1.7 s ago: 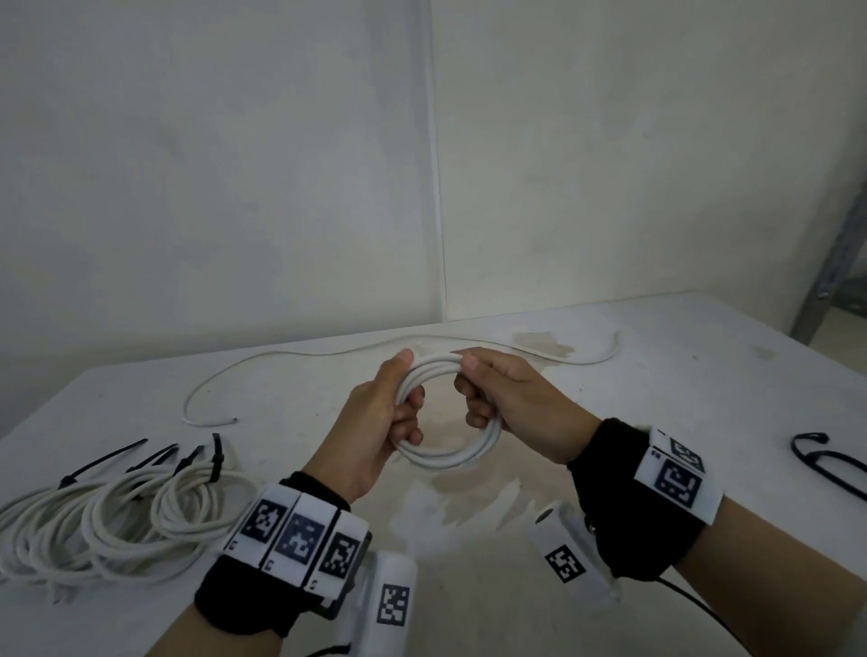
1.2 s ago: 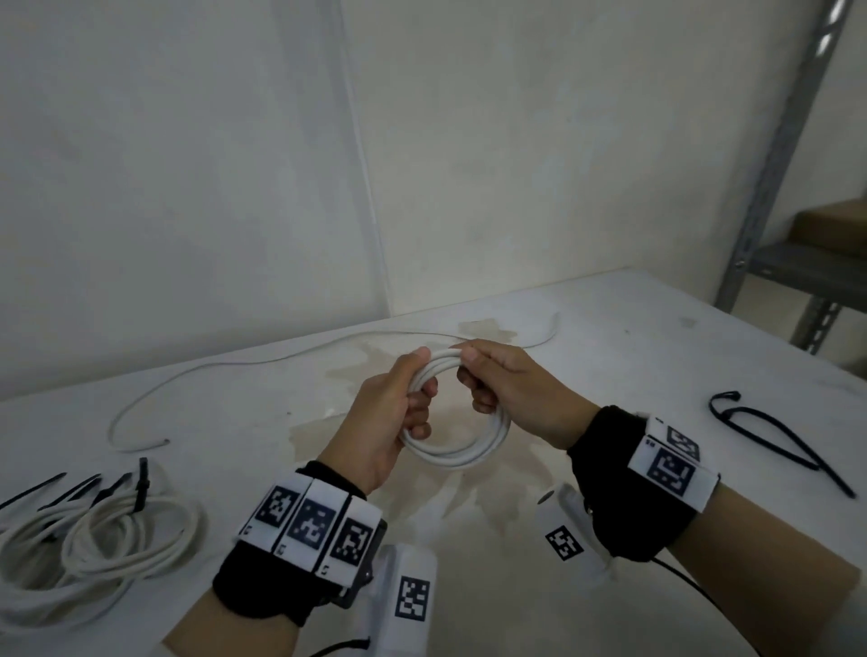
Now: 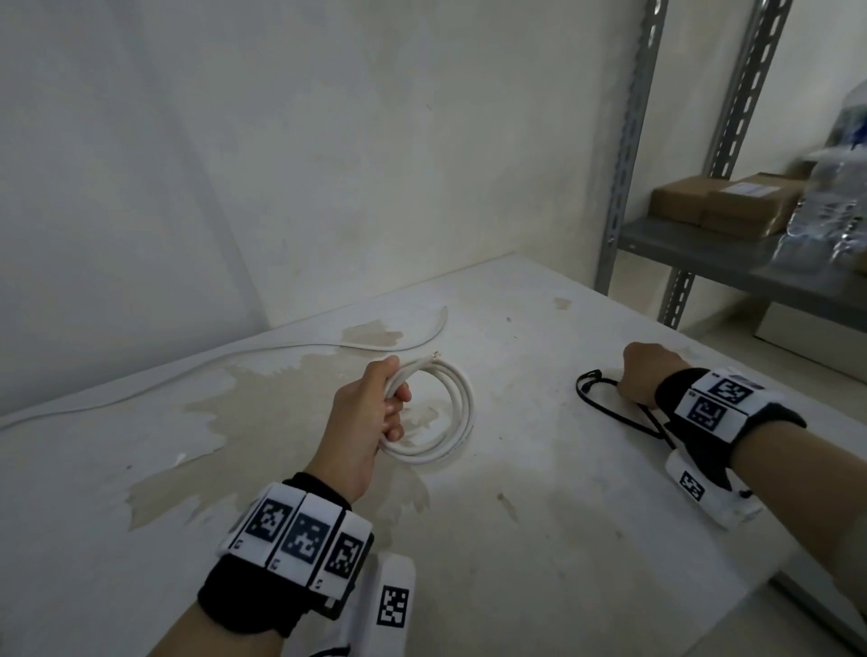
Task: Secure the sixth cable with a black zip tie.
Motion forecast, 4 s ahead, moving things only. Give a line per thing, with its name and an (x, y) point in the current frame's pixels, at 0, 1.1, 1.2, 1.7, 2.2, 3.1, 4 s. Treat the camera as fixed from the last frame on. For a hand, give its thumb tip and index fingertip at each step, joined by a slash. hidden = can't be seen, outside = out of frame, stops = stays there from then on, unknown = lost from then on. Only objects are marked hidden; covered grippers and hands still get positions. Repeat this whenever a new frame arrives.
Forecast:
white cable: (439, 447) (281, 495) (270, 507) (252, 508) (261, 523) (258, 526) (253, 518)
black zip tie: (642, 406) (219, 482) (180, 489) (46, 500) (100, 497) (109, 498) (76, 464)
left hand: (395, 358)/(409, 396) (237, 396)/(259, 388) (232, 403)/(264, 400) (187, 404)/(206, 405) (195, 397)/(238, 413) (203, 399)/(232, 432) (202, 396)/(243, 408)
right hand: (621, 378)/(628, 377) (286, 423)/(303, 411) (261, 422)/(285, 416) (214, 474)/(171, 459) (222, 439)/(231, 458) (221, 428)/(237, 455) (216, 426)/(213, 443)

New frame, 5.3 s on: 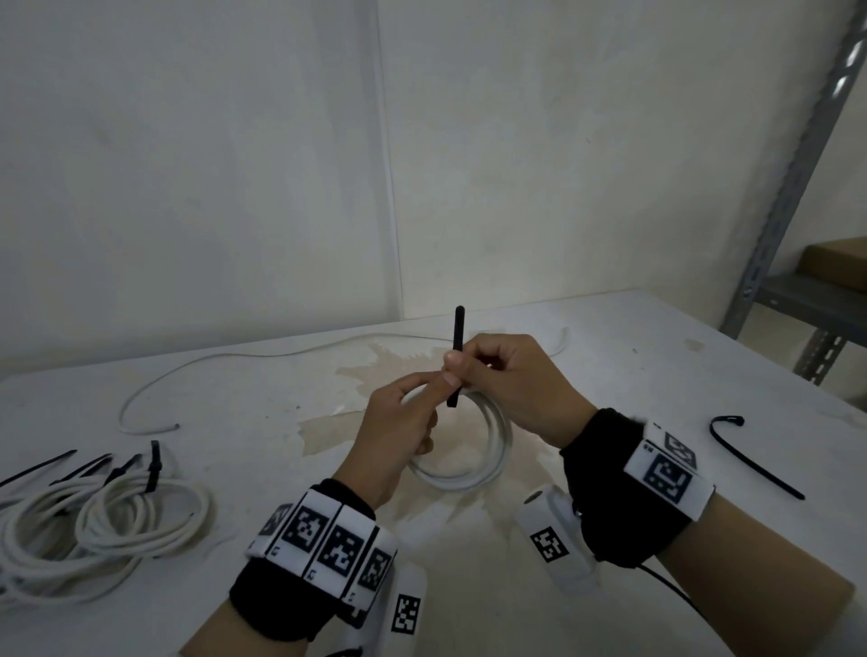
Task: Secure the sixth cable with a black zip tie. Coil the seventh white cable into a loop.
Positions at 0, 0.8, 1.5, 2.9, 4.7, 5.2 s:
white cable: (463, 480) (446, 485) (357, 477) (167, 524) hidden hidden
white cable: (349, 339) (349, 339) (349, 339) (349, 339) (291, 352) (304, 253)
black zip tie: (457, 352) (450, 330) (361, 331) (183, 446) (204, 446) (204, 446)
left hand: (451, 367)/(460, 390) (446, 378)/(453, 388) (322, 381)/(353, 379) (160, 480)/(156, 496) unknown
right hand: (444, 352)/(449, 380) (431, 328)/(447, 353) (399, 369)/(379, 382) (288, 385)/(302, 377) (313, 337)/(309, 341) (325, 238)/(322, 243)

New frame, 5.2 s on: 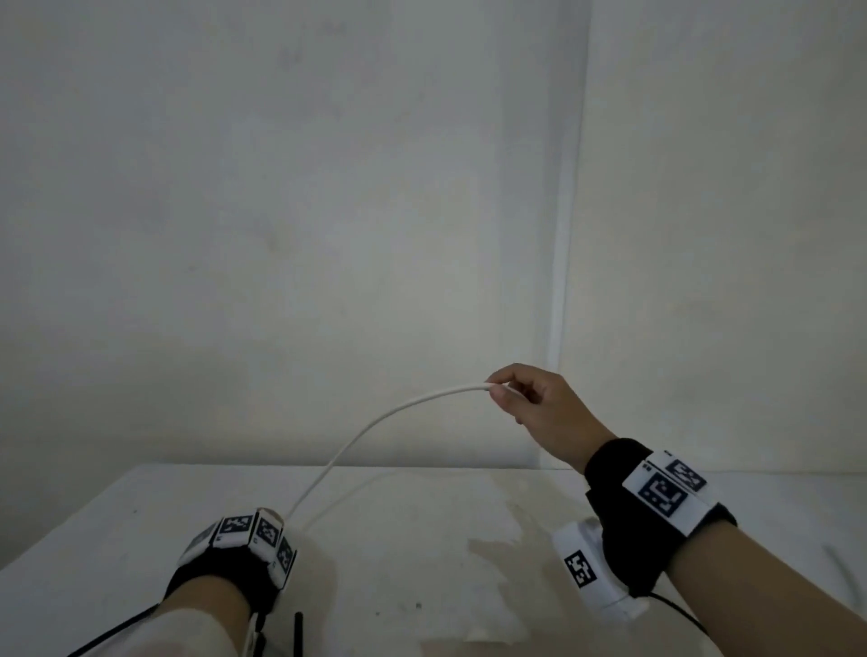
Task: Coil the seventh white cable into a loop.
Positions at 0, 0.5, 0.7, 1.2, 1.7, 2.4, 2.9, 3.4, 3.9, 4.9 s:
white cable: (454, 390) (491, 413) (515, 461) outside outside outside outside outside outside outside
right hand: (490, 383)/(487, 393) (564, 429)/(546, 425) (577, 460)/(567, 457) (623, 617)/(599, 610) (647, 577)/(633, 600) (595, 616)/outside outside (610, 609)/(603, 656) (612, 631)/outside (626, 632)/outside

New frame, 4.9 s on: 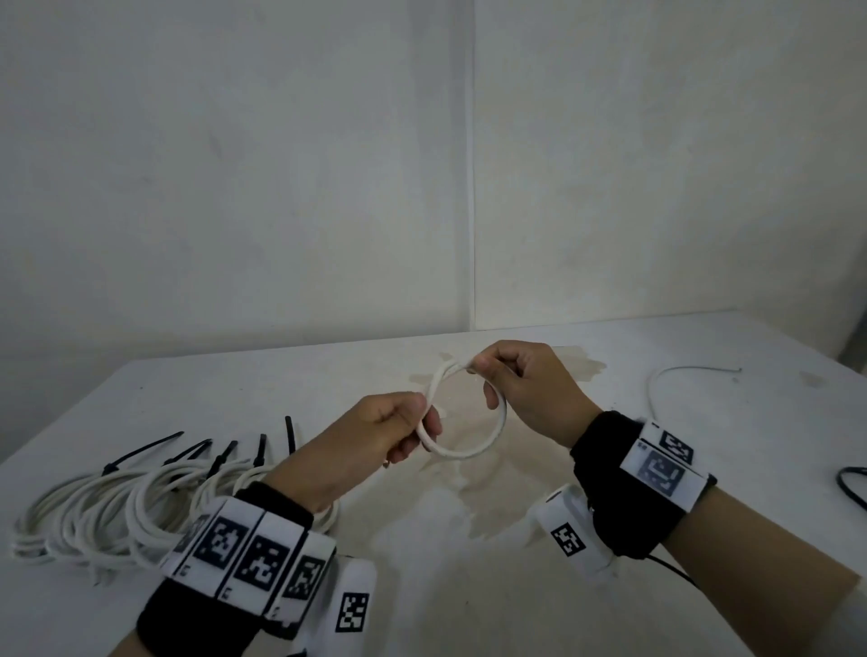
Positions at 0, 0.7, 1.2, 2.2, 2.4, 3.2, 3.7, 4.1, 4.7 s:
white cable: (463, 454) (410, 360) (380, 398) (433, 478) (439, 477) (365, 364) (409, 383) (447, 479) (428, 437)
left hand: (422, 386)/(437, 433) (307, 344)/(331, 372) (367, 354)/(382, 390) (409, 377)/(414, 416) (411, 378)/(422, 421) (293, 336)/(299, 362) (371, 345)/(385, 372) (435, 374)/(431, 419) (381, 329)/(388, 374)
right hand: (473, 352)/(470, 374) (507, 379)/(509, 385) (413, 407)/(411, 411) (424, 375)/(419, 398) (423, 373)/(431, 397) (500, 387)/(503, 388) (414, 429)/(428, 439) (421, 397)/(438, 386) (474, 356)/(460, 375)

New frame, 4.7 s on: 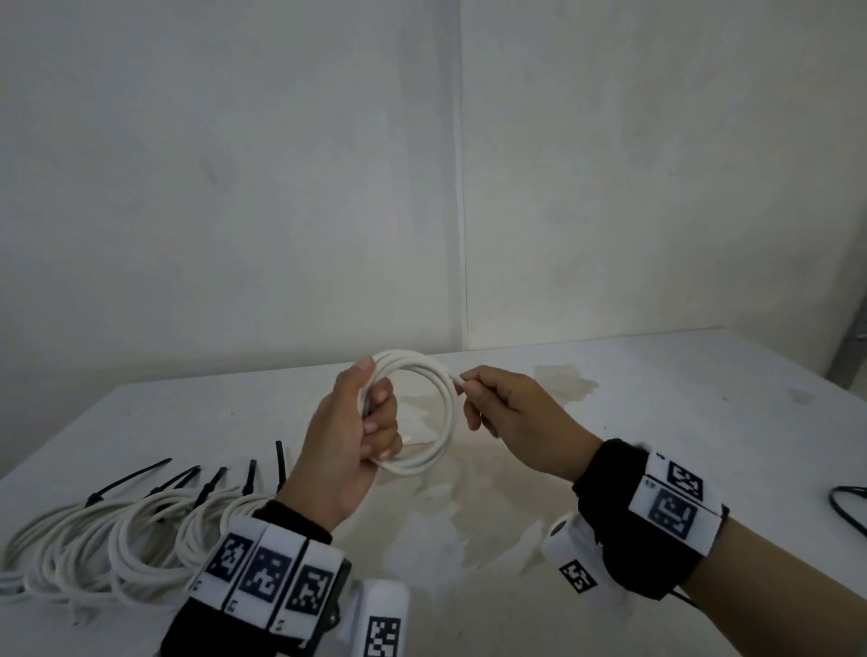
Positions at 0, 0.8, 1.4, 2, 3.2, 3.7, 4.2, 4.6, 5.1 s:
white cable: (417, 465) (445, 493) (446, 487) (447, 503) (417, 477) (444, 518) (459, 503) (472, 527) (503, 512)
left hand: (370, 355)/(377, 401) (396, 369)/(427, 430) (416, 382)/(402, 421) (419, 398)/(404, 437) (392, 379)/(374, 419) (410, 388)/(441, 441) (422, 401)/(429, 449) (449, 398)/(458, 448) (471, 407)/(502, 447)
right hand: (463, 381)/(449, 401) (449, 383)/(448, 405) (473, 374)/(452, 396) (440, 409)/(438, 405) (452, 443)/(443, 405) (442, 417)/(427, 401) (470, 391)/(468, 427) (474, 404)/(459, 409) (508, 397)/(493, 411)

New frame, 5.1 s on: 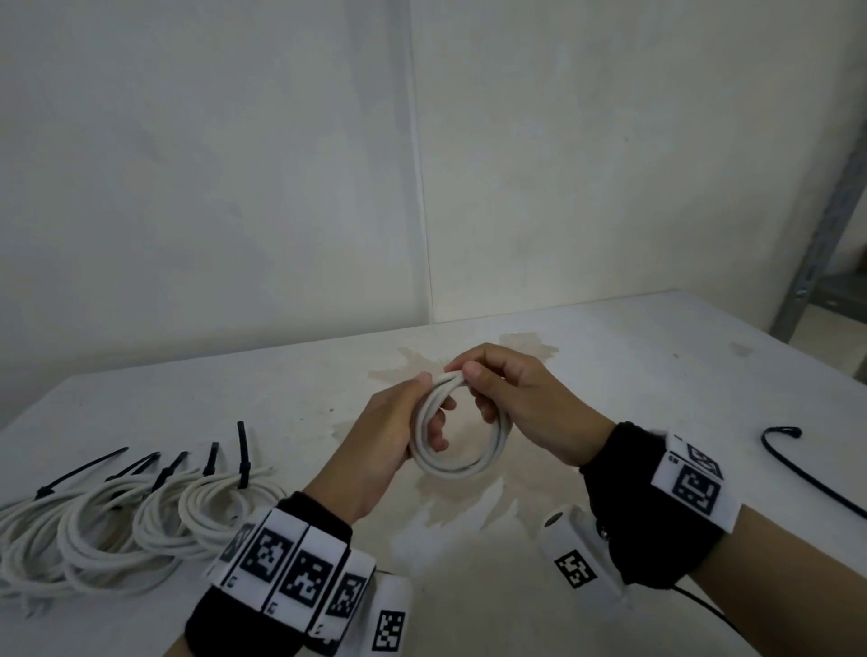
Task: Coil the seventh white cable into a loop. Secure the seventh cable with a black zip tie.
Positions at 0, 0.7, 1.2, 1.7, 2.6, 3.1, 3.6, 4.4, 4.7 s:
white cable: (458, 470) (613, 477) (628, 464) (580, 453) (482, 448) (478, 452) (485, 460) (485, 468) (485, 467)
black zip tie: (805, 475) (805, 475) (808, 476) (706, 383) (493, 392) (487, 380) stops
left hand: (426, 372)/(457, 409) (606, 380)/(604, 407) (608, 374)/(611, 398) (555, 365)/(564, 390) (471, 363)/(464, 349) (464, 360)/(476, 355) (464, 363)/(475, 362) (448, 351)/(476, 373) (459, 356)/(481, 374)
right hand: (461, 360)/(445, 374) (634, 363)/(614, 363) (772, 426)/(793, 428) (709, 386)/(712, 397) (508, 392)/(511, 380) (495, 381)/(522, 383) (492, 377)/(493, 400) (493, 384)/(512, 416) (488, 382)/(506, 417)

